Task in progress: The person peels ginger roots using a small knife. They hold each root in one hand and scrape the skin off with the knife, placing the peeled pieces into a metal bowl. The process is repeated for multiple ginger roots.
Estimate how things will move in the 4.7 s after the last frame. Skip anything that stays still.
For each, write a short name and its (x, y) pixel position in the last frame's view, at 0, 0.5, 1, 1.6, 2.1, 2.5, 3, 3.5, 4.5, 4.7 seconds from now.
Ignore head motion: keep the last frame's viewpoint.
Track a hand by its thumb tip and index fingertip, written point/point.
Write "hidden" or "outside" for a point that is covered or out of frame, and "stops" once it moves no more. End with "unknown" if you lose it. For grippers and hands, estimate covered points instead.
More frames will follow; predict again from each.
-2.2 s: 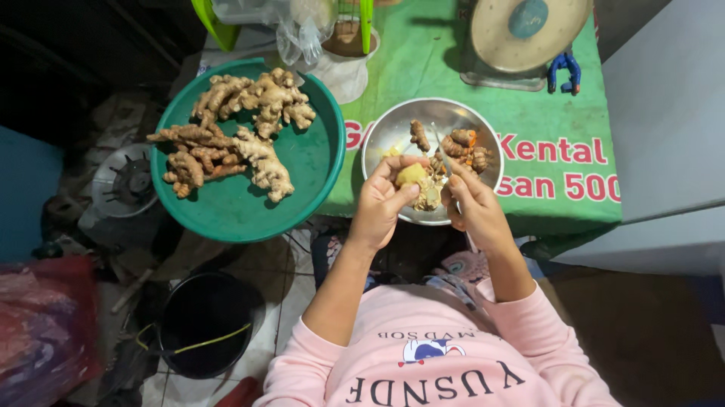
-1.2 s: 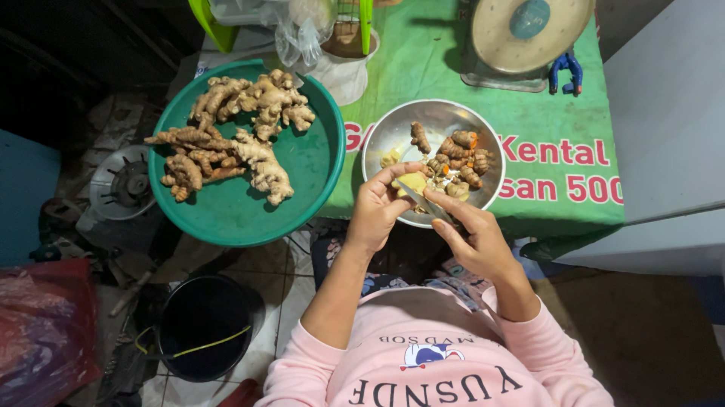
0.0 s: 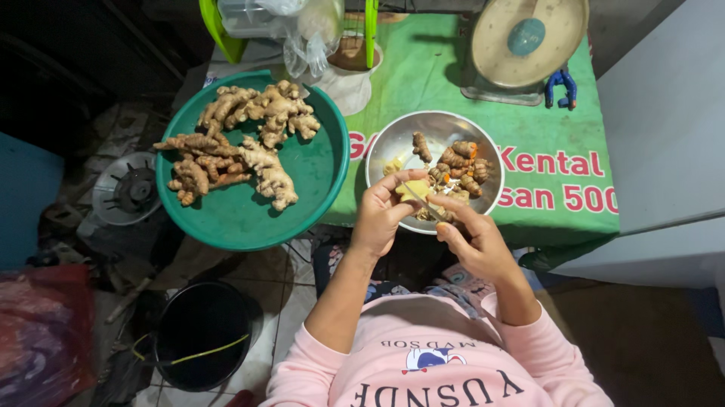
small metal knife: (428, 208) (435, 200) (456, 180) (427, 195) (459, 183) (437, 207) (430, 204) (428, 206) (457, 186) (456, 187)
left hand: (418, 203)/(420, 175) (418, 204)/(419, 177) (407, 193)/(415, 178) (416, 199)/(415, 176) (408, 188)/(413, 177) (410, 195)/(413, 170) (415, 196)/(419, 171) (418, 199)/(418, 172) (395, 185)/(407, 175) (415, 206)/(414, 176)
right hand: (440, 228)/(433, 198) (447, 212)/(437, 196) (457, 180)/(453, 164) (434, 212)/(431, 189) (461, 182)/(460, 175) (437, 217)/(436, 180) (431, 221)/(428, 187) (430, 221)/(428, 187) (462, 186)/(451, 189) (460, 185)/(455, 180)

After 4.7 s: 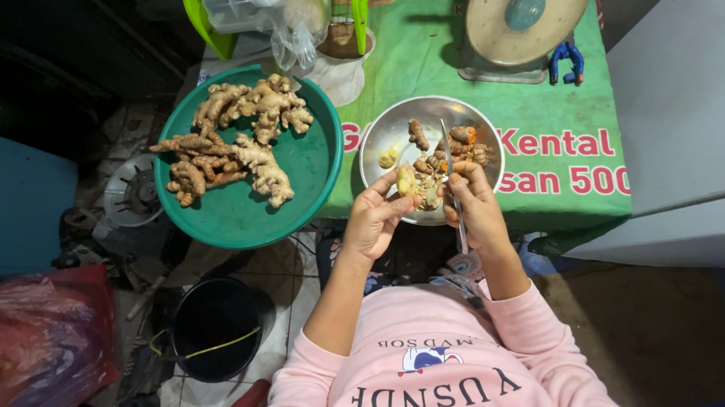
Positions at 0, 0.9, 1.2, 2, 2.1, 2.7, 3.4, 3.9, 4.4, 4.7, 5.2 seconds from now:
small metal knife: (452, 179) (419, 201) (413, 195) (427, 203) (431, 203) (455, 215) (416, 201) (435, 203) (457, 210) (420, 199) (418, 198)
left hand: (408, 200)/(407, 169) (396, 192)/(401, 169) (398, 194)/(400, 170) (397, 195)/(407, 179) (391, 191)/(409, 180) (397, 192)/(397, 173) (399, 193)/(395, 169) (399, 191)/(397, 166) (401, 198)/(398, 173) stops
right hand: (455, 176)/(451, 170) (421, 218)/(415, 181) (417, 212)/(414, 183) (431, 208)/(421, 190) (443, 203)/(427, 191) (447, 189)/(439, 164) (421, 217)/(413, 188) (447, 204)/(433, 185) (456, 186)/(455, 158) (426, 218)/(425, 178) (424, 213)/(425, 186)

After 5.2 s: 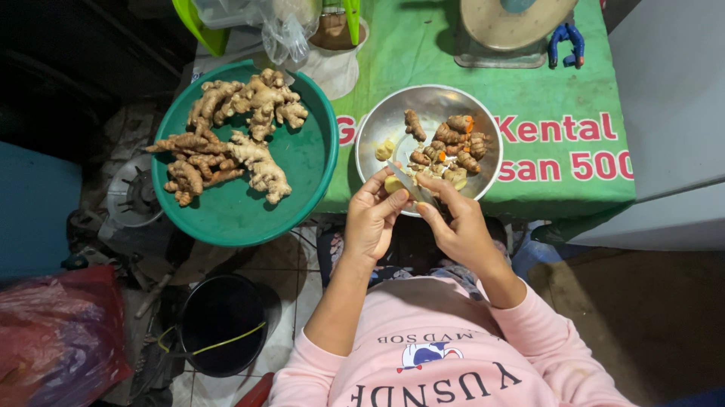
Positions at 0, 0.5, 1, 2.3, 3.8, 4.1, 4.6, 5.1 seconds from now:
small metal knife: (415, 190) (424, 192) (445, 218) (448, 198) (420, 207) (410, 200) (445, 202) (443, 202)
knobby peeled yellow ginger piece: (398, 184) (398, 187) (400, 185) (408, 192) (405, 193) (402, 194) (408, 195) (409, 195)
left hand: (402, 193)/(399, 166) (401, 200)/(388, 161) (402, 196)/(390, 171) (405, 204)/(397, 176) (407, 204)/(401, 184) stops
right hand: (422, 205)/(422, 177) (433, 198)/(421, 184) (431, 193)/(431, 178) (446, 190)/(444, 172) (419, 215)/(416, 187) (416, 214)/(414, 194) (446, 191)/(436, 184) (444, 198)/(440, 176)

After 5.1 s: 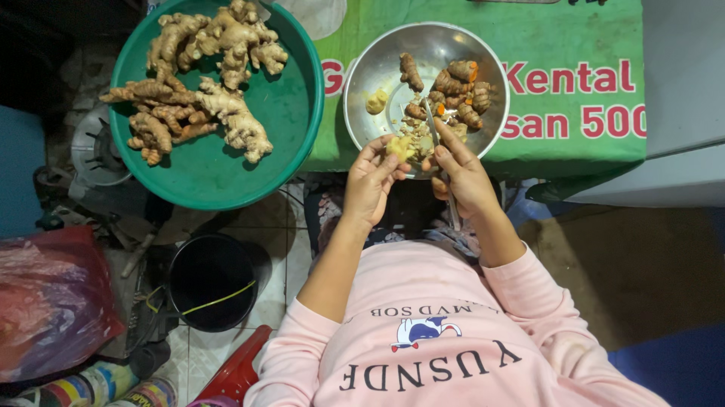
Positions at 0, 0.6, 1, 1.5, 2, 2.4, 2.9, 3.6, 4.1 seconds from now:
small metal knife: (439, 156) (402, 165) (399, 159) (401, 154) (426, 177) (440, 165) (405, 161) (429, 179) (413, 164)
left hand: (394, 156)/(394, 137) (388, 158)/(383, 148) (388, 156)/(383, 148) (391, 155)/(385, 152) (386, 152)/(385, 146) (396, 163)/(389, 138) (393, 164)/(387, 133) (397, 161)/(382, 134) (394, 160)/(382, 138)
right hand: (441, 152)/(437, 125) (406, 178)/(404, 144) (404, 175)/(403, 149) (407, 172)/(405, 148) (421, 162)/(413, 148) (436, 153)/(433, 132) (414, 181)/(411, 141) (422, 162)/(412, 139) (414, 172)/(408, 142)

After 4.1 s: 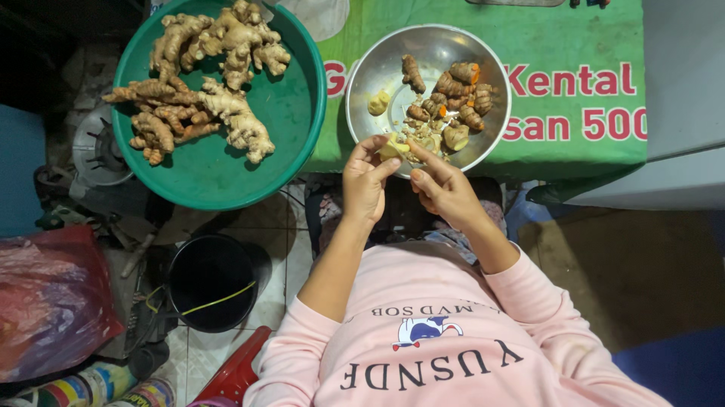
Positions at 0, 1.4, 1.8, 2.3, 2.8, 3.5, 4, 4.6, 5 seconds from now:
small metal knife: (415, 166) (428, 178) (440, 151) (456, 126) (451, 154) (429, 147) (466, 130) (441, 157) (461, 135)
knobby peeled yellow ginger piece: (394, 149) (398, 154) (406, 140) (417, 121) (404, 117) (400, 115) (401, 119) (400, 122) (375, 106)
left hand: (396, 162)/(384, 139) (384, 147)/(401, 143) (401, 135)/(401, 125) (419, 129)/(418, 105) (403, 122)/(404, 100) (403, 124)/(397, 101) (397, 113)/(405, 104) (393, 116)/(405, 111) (384, 109)/(382, 97)
right hand: (415, 174)/(410, 144) (425, 167)/(412, 142) (427, 148)/(415, 141) (433, 131)/(431, 120) (445, 112)/(429, 102) (421, 138)/(413, 110) (453, 114)/(448, 126) (432, 126)/(428, 99) (460, 112)/(448, 109)

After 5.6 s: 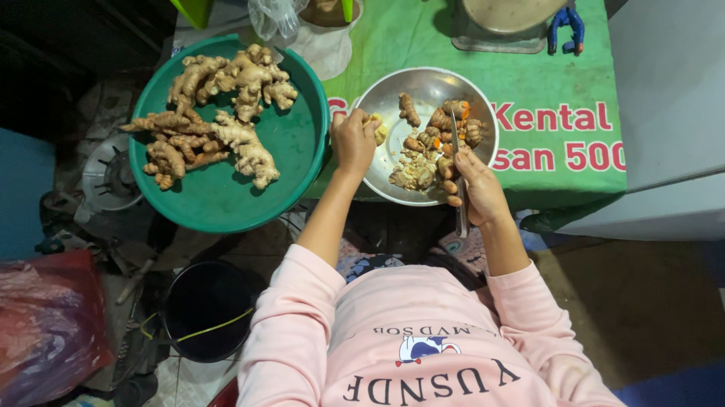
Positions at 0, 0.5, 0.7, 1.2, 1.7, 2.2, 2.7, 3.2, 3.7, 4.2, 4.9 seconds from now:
small metal knife: (459, 172) (455, 172) (456, 173) (462, 177) (462, 171) (440, 164) (410, 168) (409, 164) (408, 162) (421, 160) (413, 145)
left hand: (378, 122)/(368, 122) (378, 125)/(371, 123) (376, 124)/(371, 118) (416, 173)/(413, 149) (408, 155)/(410, 152) (413, 166)/(414, 153) (399, 158)/(398, 149) (402, 165)/(401, 157) (405, 167)/(402, 163) (416, 165)/(414, 164) (413, 160)/(411, 160)
right hand: (459, 154)/(448, 153) (455, 158)/(447, 159) (455, 158)/(446, 158) (476, 148)/(456, 148) (458, 152)/(445, 147) (432, 159)/(424, 160) (416, 177)/(432, 139) (411, 174)/(425, 137) (414, 170)/(425, 141) (422, 166)/(425, 150) (424, 160)/(426, 140)

